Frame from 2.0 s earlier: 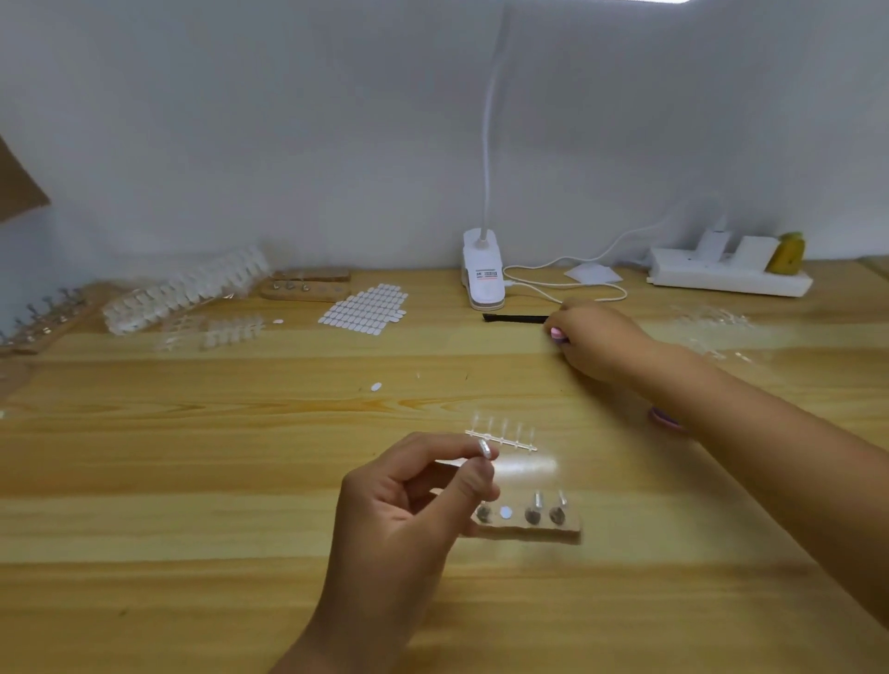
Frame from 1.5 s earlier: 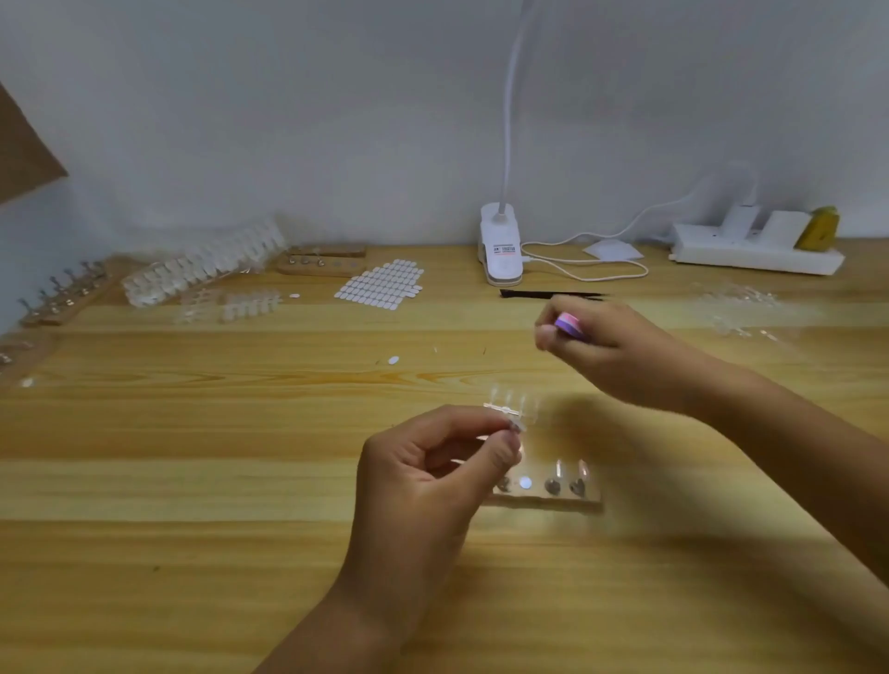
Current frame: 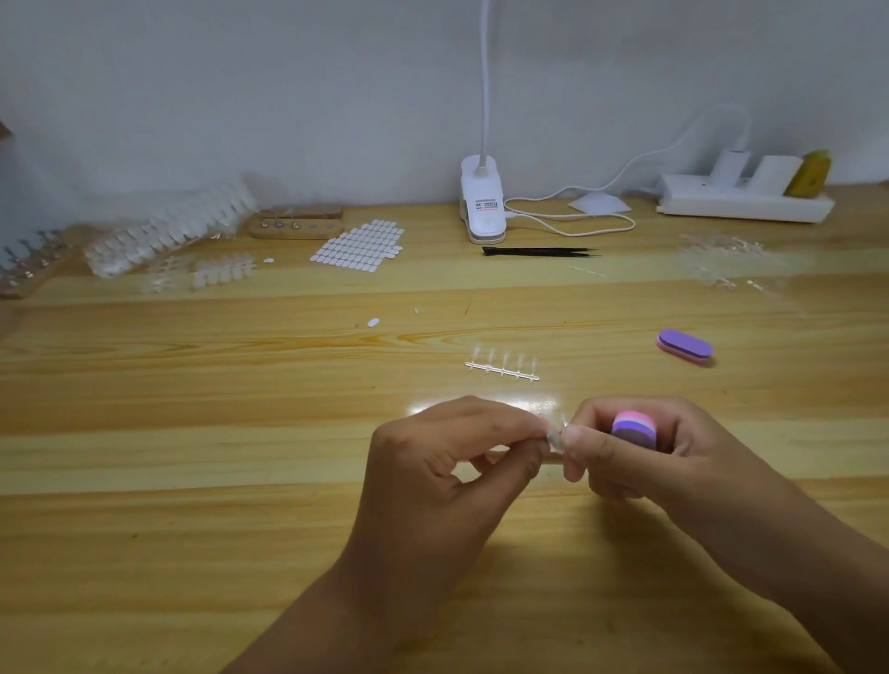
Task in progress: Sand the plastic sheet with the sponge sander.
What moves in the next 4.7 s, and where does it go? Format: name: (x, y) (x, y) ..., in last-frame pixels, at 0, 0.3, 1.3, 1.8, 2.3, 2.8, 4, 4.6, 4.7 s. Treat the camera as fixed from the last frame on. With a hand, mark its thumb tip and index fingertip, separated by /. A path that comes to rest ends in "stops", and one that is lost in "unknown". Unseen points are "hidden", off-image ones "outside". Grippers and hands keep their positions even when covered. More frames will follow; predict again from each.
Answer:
pink and purple sponge sander: (633, 431) (655, 435) (664, 439) (579, 401) (541, 433) (565, 407) (604, 386) (710, 348) (685, 370)
small metal nail stand: (550, 443) (544, 425) (556, 433) (543, 438) (552, 457) (547, 442) (544, 409) (622, 468) (622, 468)
clear plastic nail tip: (556, 441) (547, 420) (558, 407) (536, 421) (538, 422) (539, 424) (538, 390) (636, 496) (636, 496)
left hand: (541, 440)/(557, 431) (545, 438)/(558, 429) (573, 458)/(560, 402) (572, 461)/(544, 424) (571, 468)/(560, 424) (569, 470)/(548, 431) (548, 440)/(536, 426) (551, 455)/(567, 448) (578, 488)/(593, 484)
right hand: (574, 445)/(571, 485) (561, 446)/(547, 417) (569, 422)/(555, 416) (580, 420)/(556, 381) (566, 434)/(545, 388) (581, 419)/(573, 373) (599, 406)/(609, 361) (697, 363)/(675, 350) (659, 383)/(639, 391)

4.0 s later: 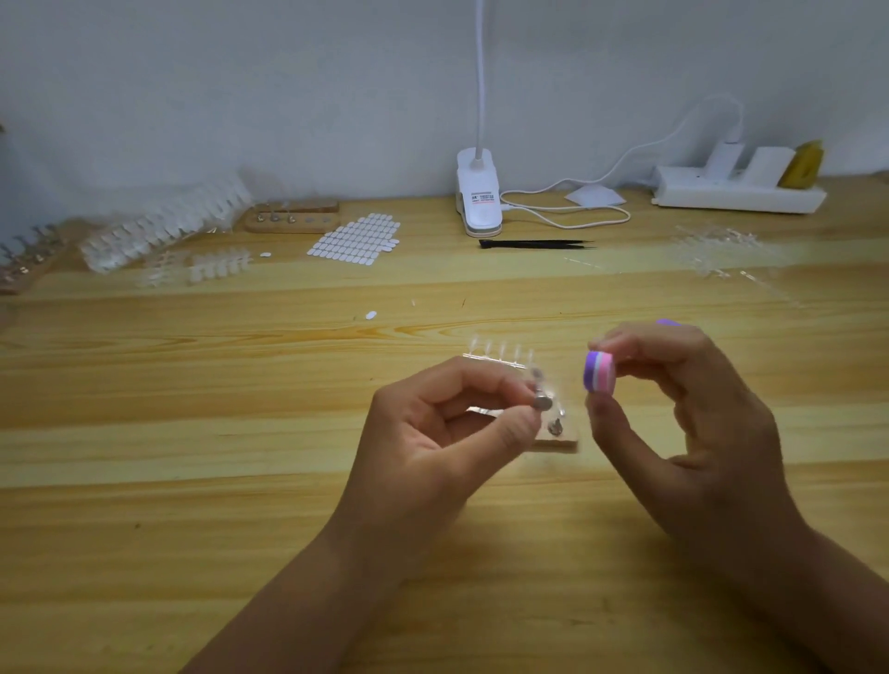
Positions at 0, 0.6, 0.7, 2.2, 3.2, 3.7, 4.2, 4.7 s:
pink and purple sponge sander: (599, 372) (702, 335) (678, 358) (684, 414) (659, 421) (648, 431) (645, 439) (646, 444)
small metal nail stand: (540, 396) (617, 453) (617, 453) hidden (566, 428) (562, 414) stops
clear plastic nail tip: (535, 378) (630, 480) (630, 480) (616, 428) (581, 413) (572, 413) stops
left hand: (544, 426)/(533, 412) (547, 441)/(563, 434) (574, 474)/(588, 469) (625, 502)/(621, 503) (555, 417)/(578, 415) (547, 411)/(563, 404) (561, 422)/(567, 398) (565, 429)/(565, 402)
right hand: (594, 392)/(604, 348) (691, 350)/(668, 337) (653, 371)/(634, 379) (622, 433)/(631, 441) (594, 415)/(584, 418) (572, 419)/(568, 419) (580, 416)/(565, 411) (579, 418)/(568, 422)

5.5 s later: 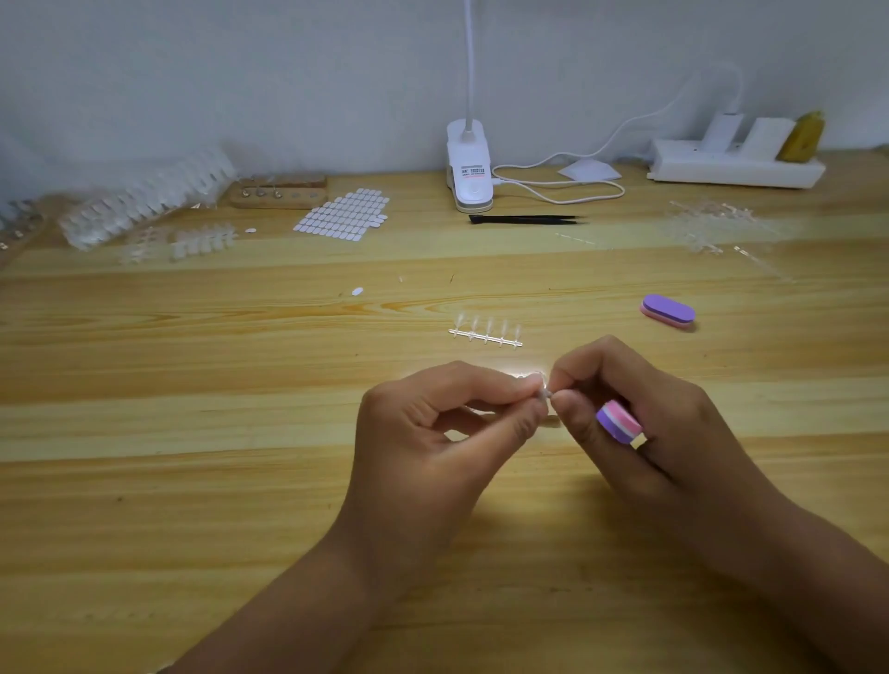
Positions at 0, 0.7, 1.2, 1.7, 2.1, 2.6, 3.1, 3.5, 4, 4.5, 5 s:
pink and purple sponge sander: (618, 422) (619, 398) (616, 391) (624, 388) (625, 380) (547, 386) (551, 375) (561, 353) (556, 368) (574, 343) (568, 354)
small metal nail stand: (543, 395) (536, 395) (544, 395) (548, 398) (548, 410) (538, 413) (529, 404) (529, 400) (535, 382) (535, 377) (521, 385)
clear plastic nail tip: (546, 392) (543, 378) (552, 376) (550, 378) (542, 389) (532, 389) (523, 388) (523, 383) (534, 363) (535, 361) (518, 375)
left hand: (545, 410)/(543, 383) (548, 407)/(544, 341) (538, 409)/(546, 355) (554, 407)/(556, 346) (561, 425)/(548, 368) (549, 429)/(549, 386) (546, 430)/(541, 386) (544, 425)/(537, 378) (544, 407)/(550, 368) (533, 393)/(542, 357) (537, 406)/(539, 381)
right hand: (555, 398)/(551, 404) (550, 391)/(536, 393) (559, 389)/(535, 408) (554, 384)/(541, 419) (560, 382)/(543, 409) (562, 391)/(543, 346) (571, 377)/(556, 346) (573, 367)/(568, 332) (568, 373)/(562, 345) (580, 354)/(579, 325) (573, 372)/(577, 333)

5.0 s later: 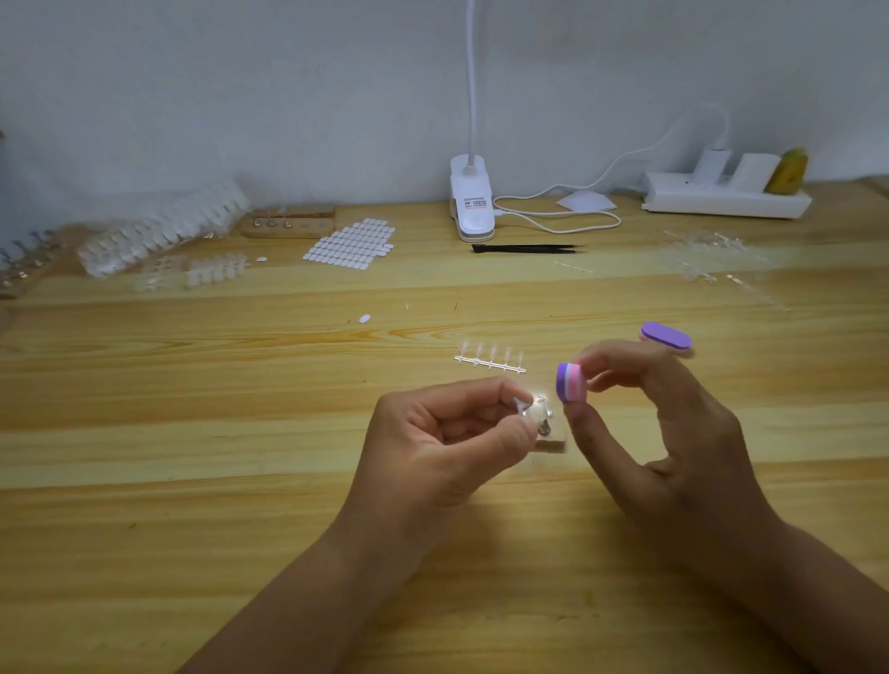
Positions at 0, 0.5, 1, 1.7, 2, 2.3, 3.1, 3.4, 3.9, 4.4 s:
pink and purple sponge sander: (571, 384) (573, 388) (566, 390) (536, 419) (538, 417) (537, 420) (553, 399) (553, 402) (560, 389) (552, 407)
small metal nail stand: (526, 414) (525, 420) (529, 432) (528, 455) (527, 455) (527, 454) (527, 442) (529, 440) (509, 393) (523, 409)
clear plastic nail tip: (524, 404) (523, 405) (527, 413) (519, 437) (518, 436) (518, 434) (521, 415) (522, 418) (523, 378) (527, 388)
left hand: (542, 435)/(543, 410) (540, 446)/(540, 401) (555, 459)/(540, 412) (546, 478)/(519, 452) (544, 476)/(518, 448) (543, 472)/(515, 443) (548, 465)/(521, 430) (550, 467)/(521, 429) (520, 410)/(528, 367) (518, 408)/(542, 412)
right hand: (575, 401)/(579, 364) (576, 406)/(566, 371) (573, 409)/(555, 367) (567, 416)/(534, 386) (573, 416)/(536, 385) (564, 414)/(536, 391) (571, 407)/(552, 366) (567, 407)/(554, 370) (571, 404)/(565, 357) (565, 413)/(556, 370)

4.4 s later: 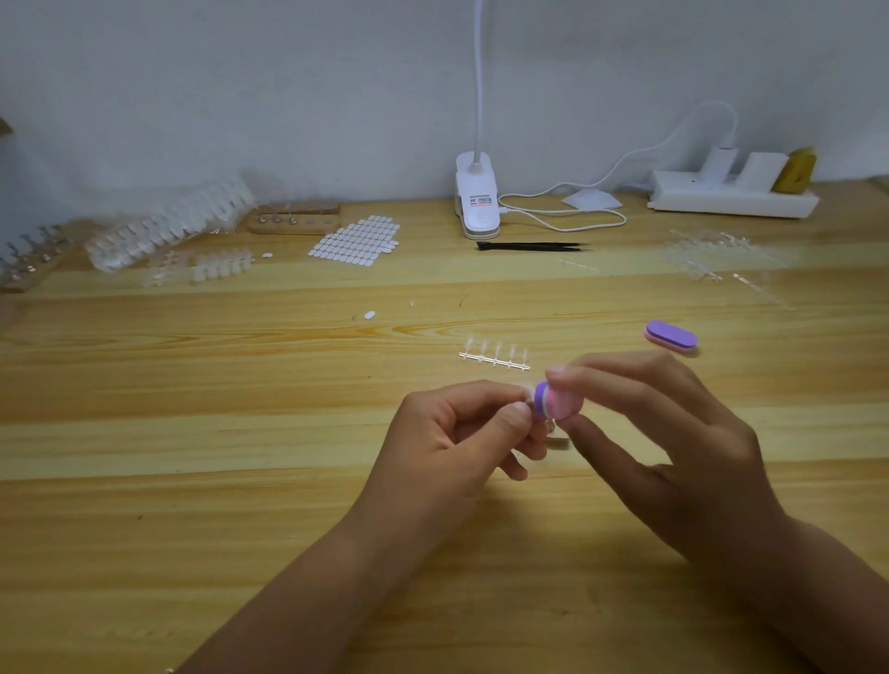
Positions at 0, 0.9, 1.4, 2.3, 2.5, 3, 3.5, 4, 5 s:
pink and purple sponge sander: (557, 403) (594, 377) (561, 406) (577, 392) (576, 393) (572, 397) (567, 400) (595, 423) (599, 410)
small metal nail stand: (528, 404) (527, 399) (524, 409) (518, 409) (503, 416) stops
clear plastic nail tip: (532, 384) (538, 400) (532, 408) (523, 402) (504, 406) (500, 401) (500, 401) hidden hidden
metal stand with clear nail tip: hidden hidden hidden (478, 411) (478, 411) (478, 412) (484, 418) (556, 424) (551, 418)
left hand: (523, 404)/(547, 408) (517, 406)/(548, 434) (523, 419)/(533, 453) (528, 406)/(533, 405) (513, 409)/(522, 410) (490, 417)/(490, 412) (480, 417)/(478, 419) (556, 440)/(562, 423) (560, 445)/(546, 395)
right hand: (570, 409)/(561, 366) (598, 390)/(591, 356) (572, 408)/(558, 372) (587, 399)/(570, 374) (583, 400)/(567, 374) (583, 406)/(565, 380) (575, 411)/(557, 386) (612, 417)/(558, 397) (569, 407)/(544, 383)

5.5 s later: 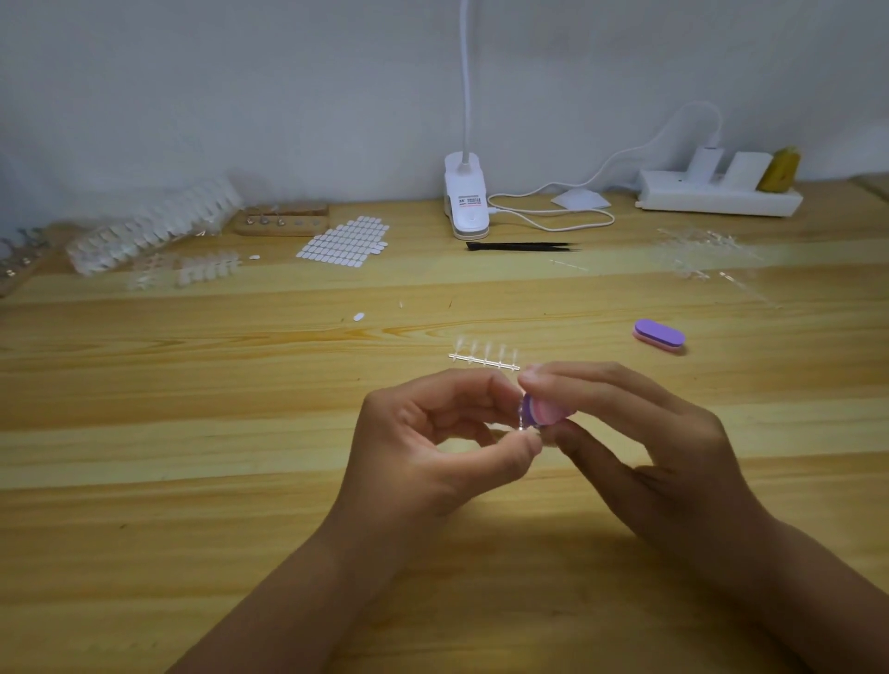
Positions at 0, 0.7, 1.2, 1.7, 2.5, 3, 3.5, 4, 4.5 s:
pink and purple sponge sander: (545, 410) (557, 393) (548, 416) (563, 404) (560, 380) (528, 409) (519, 404) (544, 383) (549, 377)
metal stand with clear nail tip: (522, 418) (527, 415) (522, 419) (537, 410) (531, 407) (524, 421) (517, 435) (513, 411) (522, 391)
left hand: (545, 441)/(534, 400) (546, 455)/(535, 415) (533, 445)/(537, 408) (541, 424)/(551, 394) (538, 436)/(539, 391) (540, 455)/(533, 416) (541, 454)/(529, 415) (538, 446)/(520, 406) (531, 395)/(540, 365)
right hand: (552, 418)/(535, 372) (571, 397)/(563, 349) (565, 420)/(558, 382) (571, 411)/(574, 369) (577, 385)/(568, 350) (560, 414)/(527, 383) (555, 407)/(516, 380) (570, 385)/(538, 364) (564, 387)/(570, 337)

